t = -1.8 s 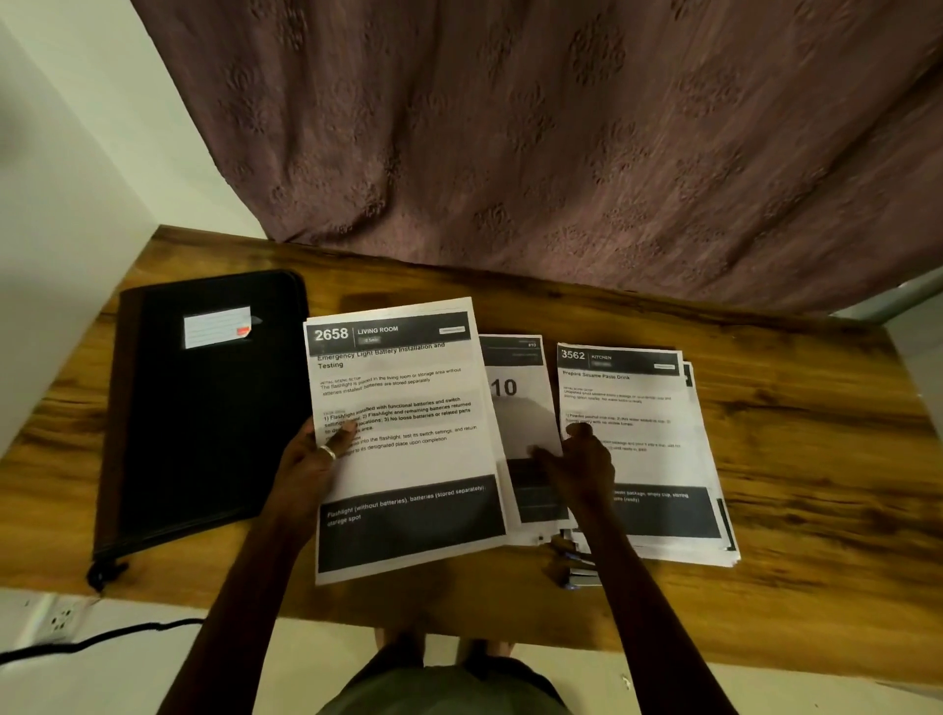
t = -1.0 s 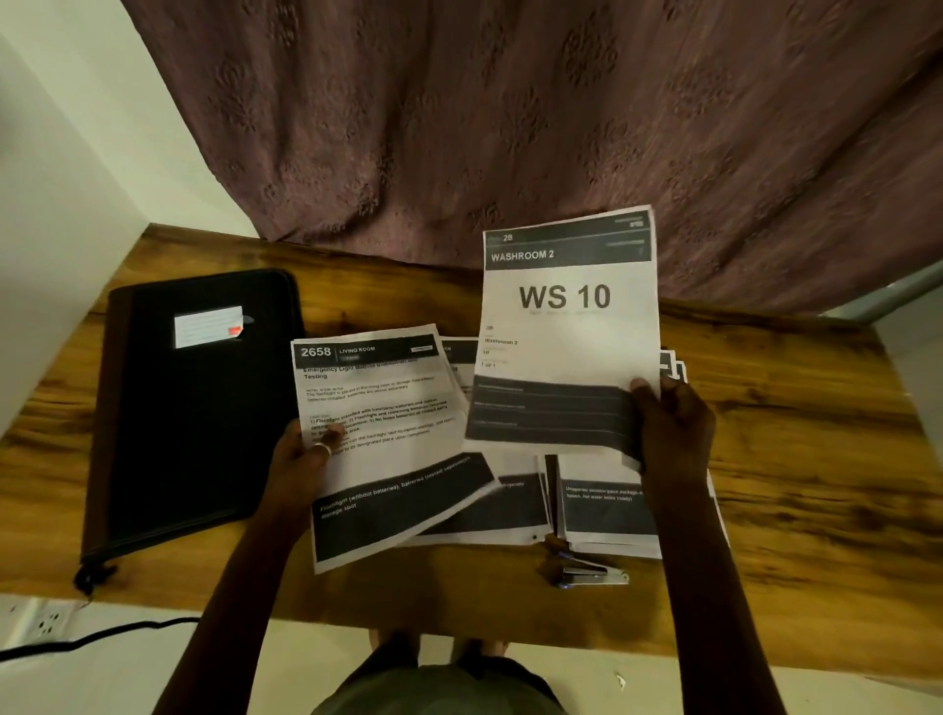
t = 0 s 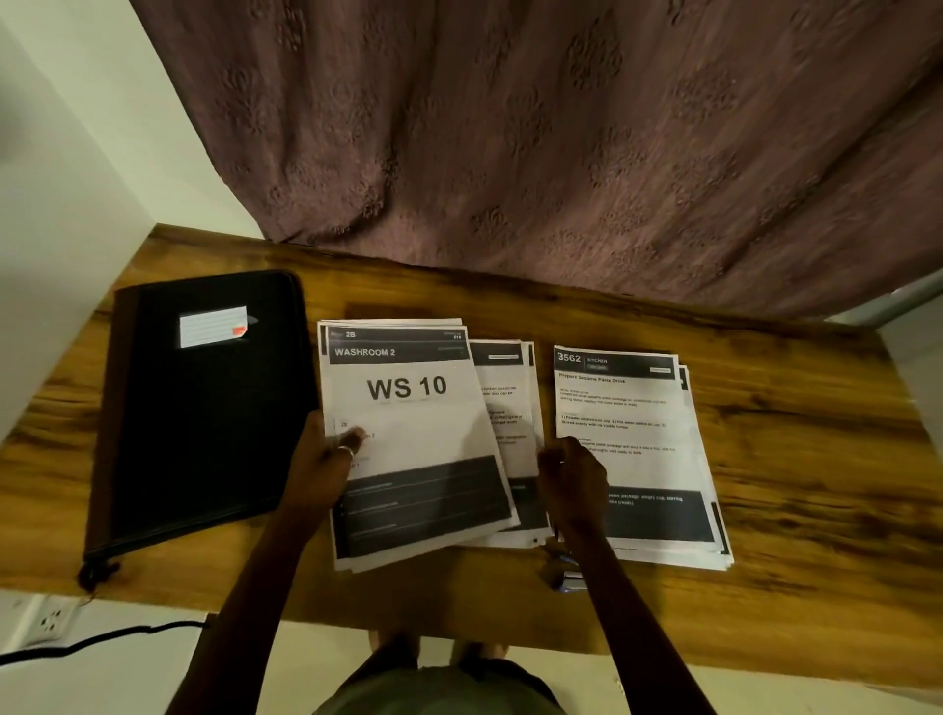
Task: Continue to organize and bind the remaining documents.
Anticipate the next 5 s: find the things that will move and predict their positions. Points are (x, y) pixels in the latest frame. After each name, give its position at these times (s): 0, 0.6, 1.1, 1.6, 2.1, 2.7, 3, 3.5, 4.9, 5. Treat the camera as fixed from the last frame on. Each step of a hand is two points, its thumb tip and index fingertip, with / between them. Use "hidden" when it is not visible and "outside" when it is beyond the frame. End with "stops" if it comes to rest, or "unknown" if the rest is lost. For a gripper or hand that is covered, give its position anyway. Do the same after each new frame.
bundle of printed sheets: (414, 442) (383, 416) (371, 437) (393, 447) (409, 460) (386, 441) (394, 440) (440, 437) (469, 373) (468, 379)
WS 10 washroom sheet: (415, 439) (384, 413) (372, 434) (393, 442) hidden hidden hidden hidden hidden hidden
2641 kitchen sheet: (511, 427) (503, 434) (574, 333) (529, 348) (416, 454) (389, 441) (396, 439) (441, 440) (469, 373) (468, 379)
white sheet with thin black bars: hidden hidden (500, 489) (500, 489) (500, 489) (504, 442) (518, 432) (511, 333) hidden hidden
left hand: (359, 433)/(345, 414) (323, 421)/(314, 406) (318, 435)/(306, 416) (337, 438)/(327, 420) (362, 444)/(351, 432) (326, 437)/(318, 417) (330, 437)/(324, 416) (373, 422)/(366, 407) (400, 375)/(382, 346) (401, 378)/(380, 353)
right hand: (542, 448)/(548, 452) (547, 459)/(552, 455) (652, 391)/(657, 388) (602, 404)/(603, 402) (498, 462)/(498, 459) (520, 472)/(539, 463) (563, 452)/(567, 449) (539, 441)/(532, 440) (539, 395)/(548, 367) (537, 406)/(548, 372)

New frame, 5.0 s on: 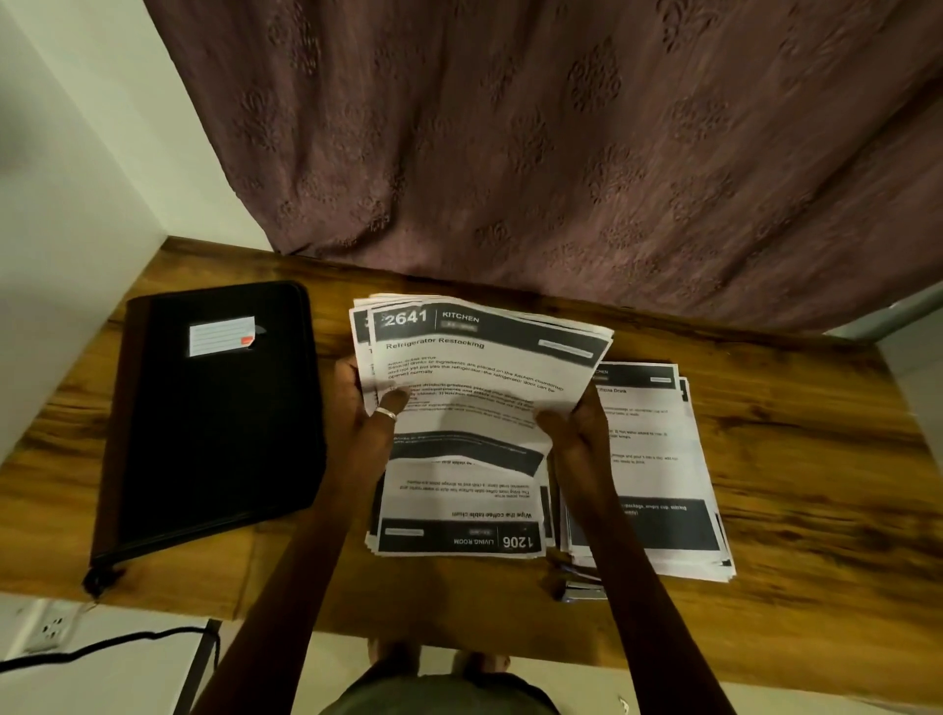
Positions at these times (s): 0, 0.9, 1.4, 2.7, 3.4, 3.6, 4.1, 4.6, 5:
bundle of printed sheets: (471, 388) (478, 392) (466, 416) (395, 437) (367, 438) (348, 429) (402, 459) (460, 491) (477, 418)
2641 kitchen sheet: (471, 388) (478, 392) (466, 416) (395, 437) (367, 438) (348, 429) hidden hidden hidden
1206 living room sheet: (460, 504) (460, 504) hidden (535, 405) (601, 359) (593, 359) (516, 435) (458, 491) (477, 419)
left hand: (405, 387)/(386, 362) (423, 398)/(411, 374) (413, 408)/(398, 383) (337, 431)/(328, 409) (322, 419)/(315, 406) (300, 420)/(290, 402) unknown
right hand: (539, 415)/(550, 382) (535, 429)/(540, 402) (532, 414)/(539, 400) (584, 429)/(584, 422) (629, 277)/(620, 274) (622, 276)/(599, 278) unknown

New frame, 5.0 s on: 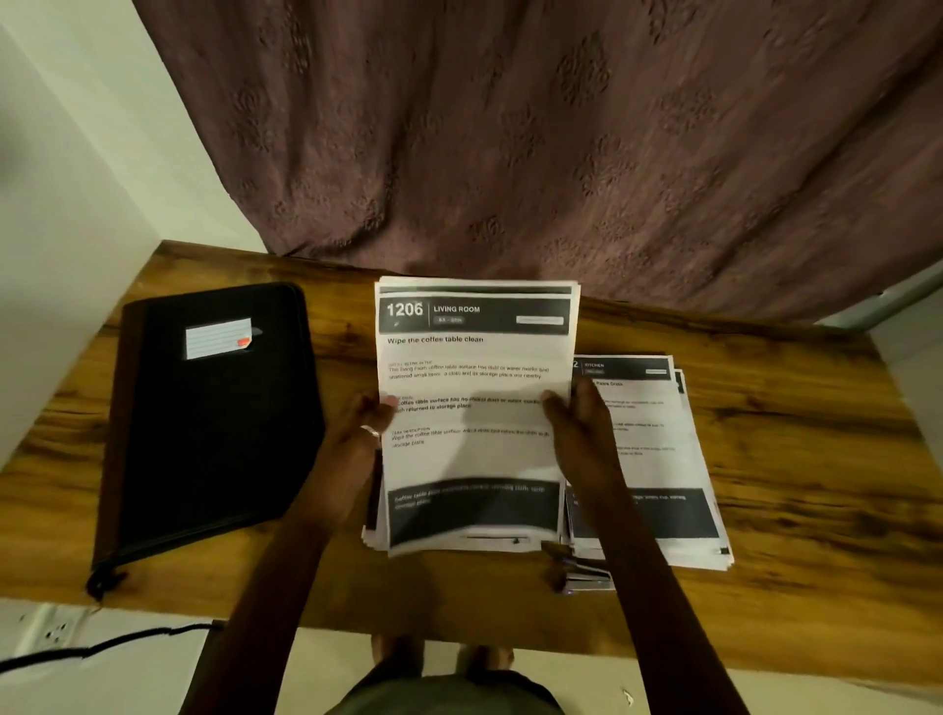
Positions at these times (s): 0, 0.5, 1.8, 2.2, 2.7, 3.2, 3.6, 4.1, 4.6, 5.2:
bundle of printed sheets: (474, 413) (484, 387) (458, 508) (465, 503) (458, 525) (451, 529) (452, 522) (450, 514) stops
1206 living room sheet: (474, 413) (484, 387) (458, 508) (465, 503) hidden hidden hidden hidden hidden hidden
small metal stapler: (586, 576) (586, 576) (593, 562) (642, 399) (458, 385) (467, 385) (466, 367) (450, 343) (440, 360) (435, 360)
left hand: (386, 390)/(403, 388) (423, 394)/(415, 373) (423, 432)/(411, 410) (433, 431)/(423, 402) (431, 440)/(422, 409) (431, 454)/(403, 381) (436, 441)/(421, 364) (432, 440)/(417, 361) (429, 437)/(415, 362) (426, 440)/(405, 381)
right hand: (547, 392)/(549, 385) (544, 415)/(558, 388) (567, 569)/(564, 544) (629, 375)/(616, 349) (442, 404)/(433, 367) (455, 411)/(444, 384) (457, 390)/(446, 364) (442, 370)/(438, 351) (441, 389)/(441, 376) (435, 379)/(432, 365)

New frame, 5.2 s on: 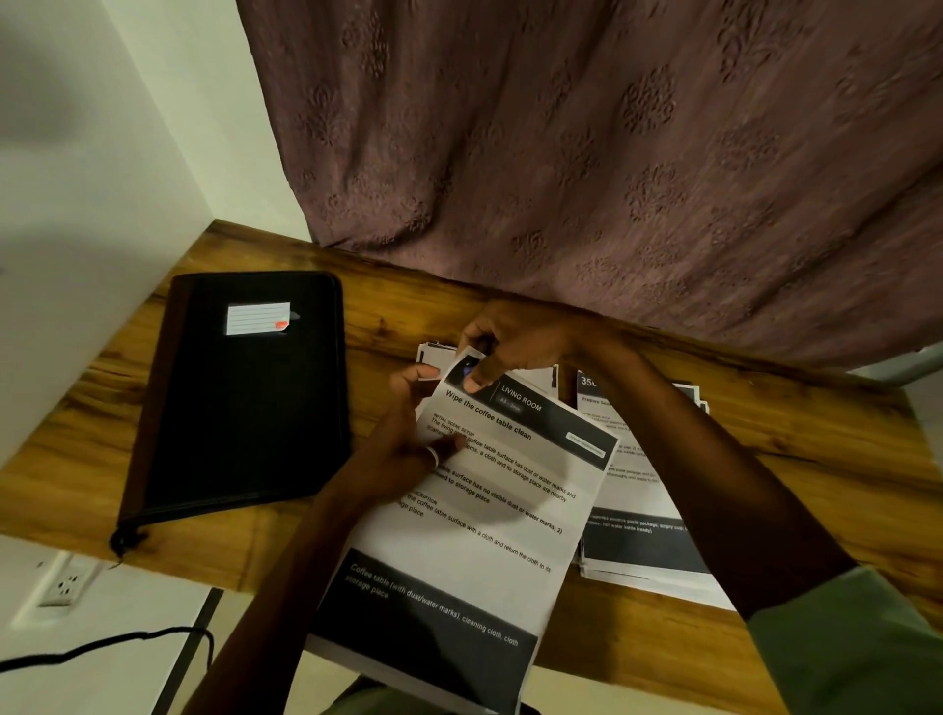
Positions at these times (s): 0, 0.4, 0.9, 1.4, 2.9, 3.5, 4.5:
bundle of printed sheets: (471, 516) (472, 513) (443, 491) (505, 490) (644, 477) stops
small metal stapler: (474, 363) (480, 368) (584, 395) (621, 489) (612, 591) (590, 601) (590, 601)
essential oil instruction sheet: hidden hidden hidden hidden (526, 451) (498, 447) (494, 438)
left hand: (454, 440)/(439, 380) (463, 440)/(465, 421) (415, 420)/(414, 406) (467, 416)/(456, 407) (546, 489)/(527, 455) (456, 468)/(438, 440) (442, 449)/(424, 418)
right hand: (468, 381)/(465, 368) (475, 388)/(467, 371) (581, 367)/(565, 373) (567, 483)/(568, 467) (588, 603)/(575, 555) (564, 535)/(566, 513) (558, 453)/(561, 453)

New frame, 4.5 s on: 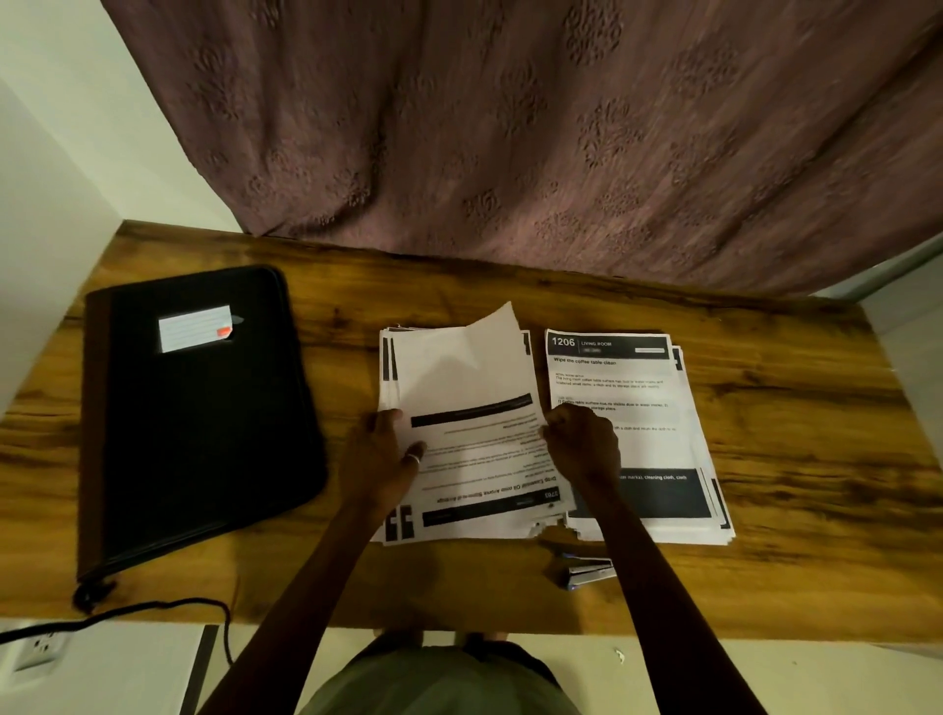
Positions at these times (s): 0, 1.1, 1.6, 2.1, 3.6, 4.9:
essential oil instruction sheet: (474, 427) (331, 372) (345, 384) (400, 424) hidden hidden
85 kitchen sheet: hidden (472, 435) (549, 380) (499, 434) (386, 396) (357, 396)
2763 living room sheet: hidden hidden (472, 457) hidden (540, 408) hidden
left hand: (422, 439)/(398, 409) (269, 372)/(252, 371) (297, 378)/(281, 373) (399, 402)/(414, 372) (323, 400)/(284, 335) (286, 375)/(290, 370)
right hand: (541, 424)/(544, 422) (516, 473)/(542, 455) (629, 325)/(622, 326) (436, 340)/(439, 332) (596, 357)/(587, 357) (523, 365)/(527, 381)

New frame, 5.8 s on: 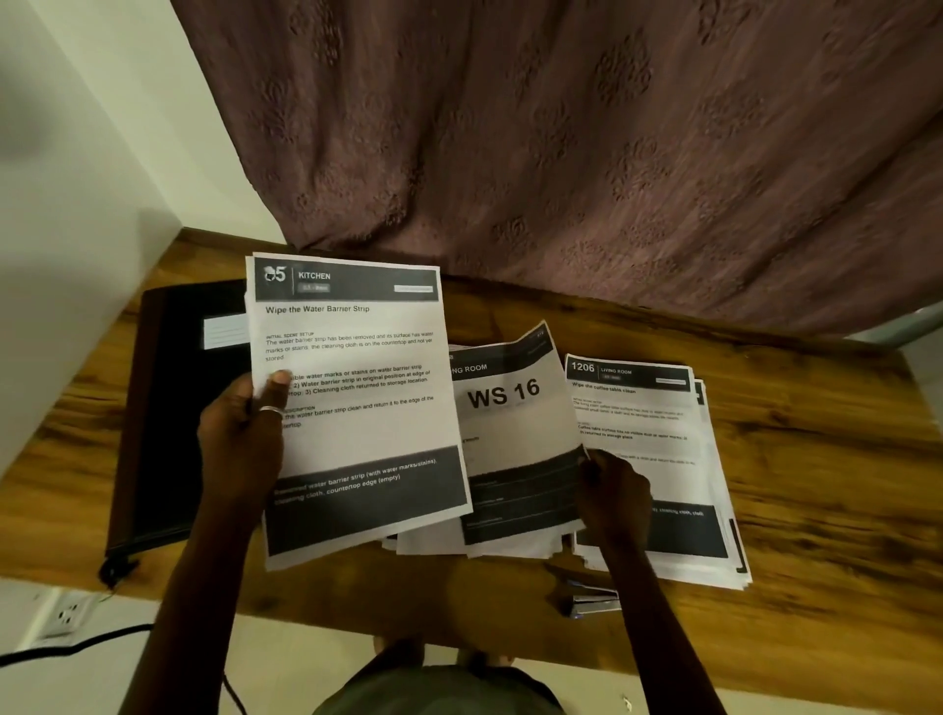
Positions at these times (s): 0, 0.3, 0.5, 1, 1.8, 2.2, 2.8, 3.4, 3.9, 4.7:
85 kitchen sheet: (361, 405) (351, 412) (361, 410) (379, 415) hidden hidden hidden hidden hidden hidden
WS 16 living room sheet: (516, 439) (516, 421) (551, 368) (581, 344) (369, 417) (373, 454) (372, 458) hidden hidden hidden
sesame paste instruction sheet: (432, 540) (432, 540) (432, 540) (432, 540) (494, 448) (501, 448) (576, 368) (450, 464) (417, 458) (378, 455)
2639 kitchen sheet: hidden hidden hidden hidden hidden hidden (503, 510) (503, 510) (520, 445) (519, 442)
left hand: (280, 378)/(286, 368) (280, 386)/(281, 377) (278, 391)/(275, 378) (313, 401)/(327, 377) (324, 401)/(282, 344) (314, 425)/(295, 376) (319, 431)/(325, 397) (394, 437)/(385, 403) (361, 436)/(363, 391) (324, 434)/(321, 393)
right hand: (583, 460)/(584, 457) (601, 447)/(606, 433) (630, 435)/(622, 426) (629, 436)/(608, 433) (527, 451)/(553, 448) (529, 457)/(553, 445) (634, 389)/(633, 398) (521, 447)/(520, 444) (523, 474)/(558, 452) (579, 440)/(581, 434)

